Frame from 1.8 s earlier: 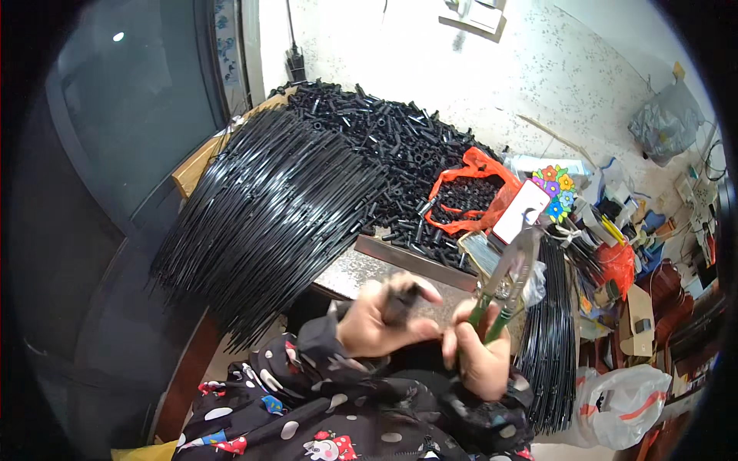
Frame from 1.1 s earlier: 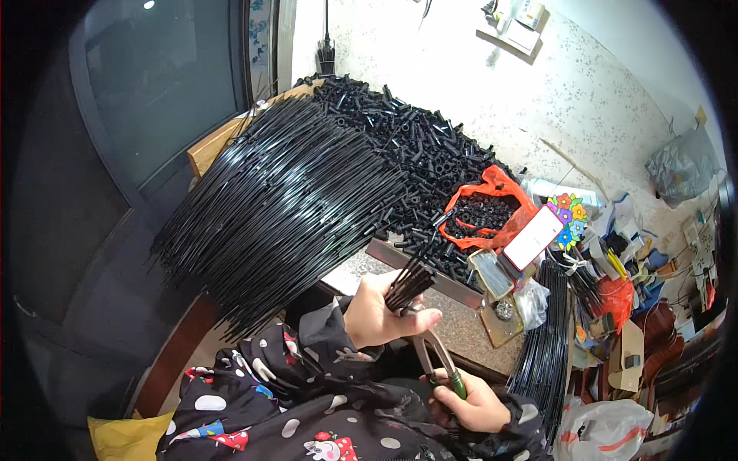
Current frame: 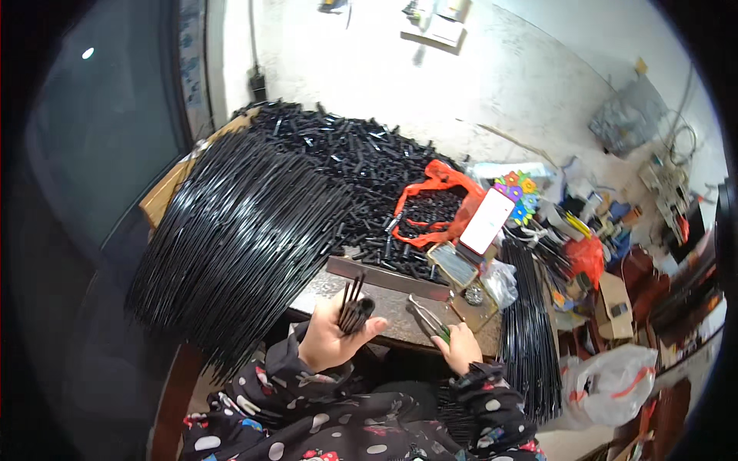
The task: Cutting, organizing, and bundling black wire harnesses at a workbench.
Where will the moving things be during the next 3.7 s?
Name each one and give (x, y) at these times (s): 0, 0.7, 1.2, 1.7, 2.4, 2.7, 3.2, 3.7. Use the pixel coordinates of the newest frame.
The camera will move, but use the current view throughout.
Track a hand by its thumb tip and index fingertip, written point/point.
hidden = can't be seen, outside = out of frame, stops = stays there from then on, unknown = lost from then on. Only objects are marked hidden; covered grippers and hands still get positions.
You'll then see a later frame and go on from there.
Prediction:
green-handled pincers: (430, 323) (447, 310) stops
bundle of thin black rods with plastic hub: (354, 311) (314, 302) (278, 280) (447, 334) (421, 327) (421, 339) (411, 308) (414, 309)
left hand: (381, 322)/(365, 313) (353, 318)/(338, 310) (308, 298)/(297, 291) (302, 316)/(332, 324) (421, 333)/(419, 322) (424, 339)/(409, 334) (416, 297)/(412, 292) (415, 226)/(416, 223)
right hand: (435, 339)/(449, 332) (484, 237)/(491, 218) (493, 234)/(503, 217) (583, 327)/(568, 280) (432, 333)/(433, 323) (437, 332)/(438, 326) (480, 233)/(485, 214) (449, 292)/(440, 277)

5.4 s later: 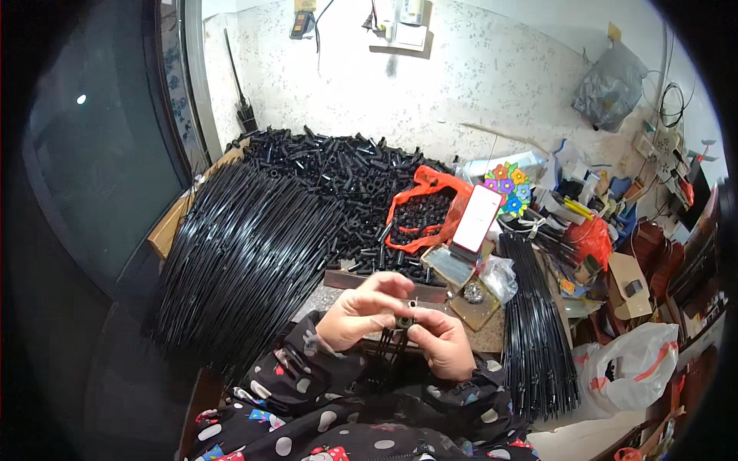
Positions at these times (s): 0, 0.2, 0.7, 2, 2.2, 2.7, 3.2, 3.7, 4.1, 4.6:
green-handled pincers: (433, 304) (433, 304) (433, 304) (433, 304) (433, 304) (433, 304) (436, 315) (415, 337) (392, 368) (392, 367)
bundle of thin black rods with plastic hub: (394, 338) (415, 319) (414, 335) (382, 332) (355, 318) (360, 314) (355, 318) (354, 314) (358, 330) (343, 316)
left hand: (396, 325)/(406, 311) (406, 321)/(403, 314) (407, 340)/(403, 323) (385, 329)/(392, 321) (378, 311)/(376, 314) (388, 304)/(386, 313) (382, 314)/(383, 316) (344, 283)/(374, 284) (346, 303)/(376, 299) (367, 310)/(376, 304)
right hand: (408, 330)/(401, 313) (423, 320)/(424, 303) (414, 340)/(421, 327) (415, 325)/(424, 320) (474, 244)/(479, 231) (474, 225)/(478, 207) (445, 357)/(446, 336) (437, 385)/(439, 367) (426, 390)/(413, 395) (404, 405)/(398, 403)

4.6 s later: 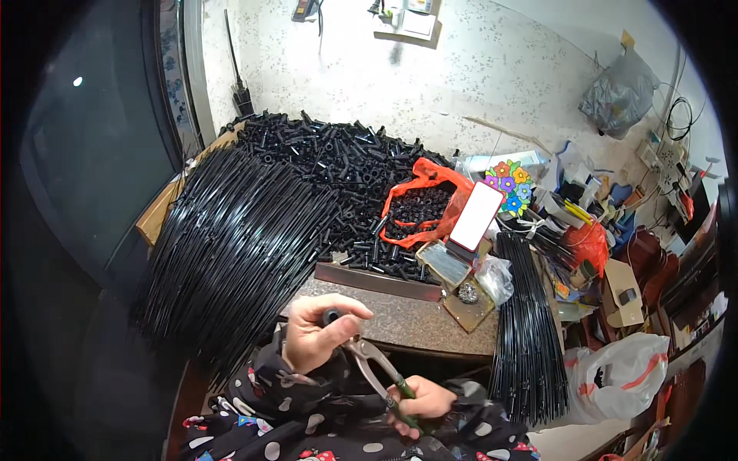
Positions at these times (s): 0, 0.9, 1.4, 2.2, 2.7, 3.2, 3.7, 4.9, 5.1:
green-handled pincers: (382, 377) (379, 361) (379, 359) (462, 207) (469, 266) (445, 288) (484, 270) (494, 335) (480, 326)
bundle of thin black rods with plastic hub: (332, 319) (341, 310) (352, 312) (346, 309) (346, 314) (351, 322) (364, 335) (393, 365) (390, 343)
left hand: (357, 318)/(367, 311) (384, 344)/(364, 310) (386, 316)/(374, 307) (384, 317)/(373, 292) (383, 323)/(376, 299) (388, 336)/(383, 312) (401, 346)/(401, 322) (427, 382)/(421, 326) (422, 358)/(414, 309)
right hand: (393, 412)/(387, 409) (399, 389)/(396, 362) (380, 395)/(372, 387) (481, 229)/(481, 224) (473, 293)/(479, 284) (467, 301)/(466, 295) (471, 296)/(480, 287) (422, 337)/(442, 330) (410, 349)/(427, 339)

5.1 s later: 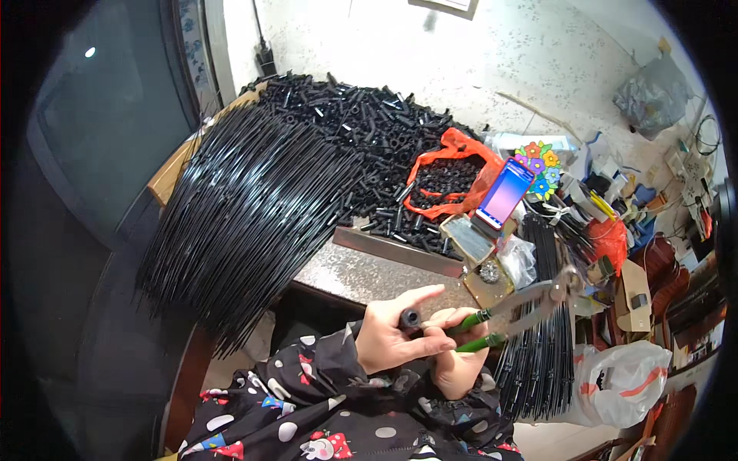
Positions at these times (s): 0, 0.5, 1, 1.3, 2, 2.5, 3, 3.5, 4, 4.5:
green-handled pincers: (517, 313) (512, 310) (439, 305) (415, 349) (413, 340) (408, 347) (388, 318) (409, 292) (421, 300) (421, 300)
bundle of thin black rods with plastic hub: (409, 320) (408, 323) (345, 282) (371, 294) (354, 288) (349, 302) (328, 291) (280, 281) (571, 282) (550, 296)
left hand: (441, 340)/(438, 286) (443, 342)/(429, 281) (394, 303)/(388, 248) (412, 318)/(407, 282) (400, 308)/(390, 274) (394, 329)/(391, 298) (367, 293)/(363, 268) (268, 286)/(305, 256) (306, 211)/(356, 183) (341, 306)/(337, 276)
right hand: (430, 330)/(449, 320) (422, 333)/(440, 320) (423, 353)/(418, 341) (421, 378)/(404, 351) (405, 374)/(402, 337) (398, 375)/(394, 341) (394, 349)/(393, 320) (412, 315)/(428, 298) (551, 320)/(561, 301) (542, 326)/(561, 316)

